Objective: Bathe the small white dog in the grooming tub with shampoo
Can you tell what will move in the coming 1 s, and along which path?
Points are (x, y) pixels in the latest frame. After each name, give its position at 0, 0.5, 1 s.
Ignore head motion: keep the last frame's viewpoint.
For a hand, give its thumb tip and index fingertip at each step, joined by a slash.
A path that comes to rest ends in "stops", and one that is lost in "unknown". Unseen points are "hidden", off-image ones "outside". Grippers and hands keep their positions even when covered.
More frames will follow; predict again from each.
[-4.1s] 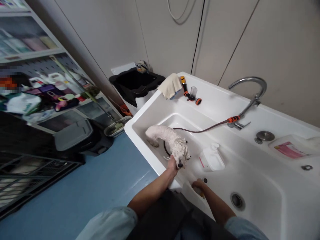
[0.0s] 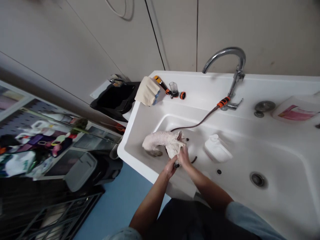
left hand: (180, 155)/(179, 154) (177, 159)/(176, 157) (172, 153)/(167, 150)
right hand: (177, 150)/(176, 145) (169, 142)/(169, 144) (170, 147)/(170, 148)

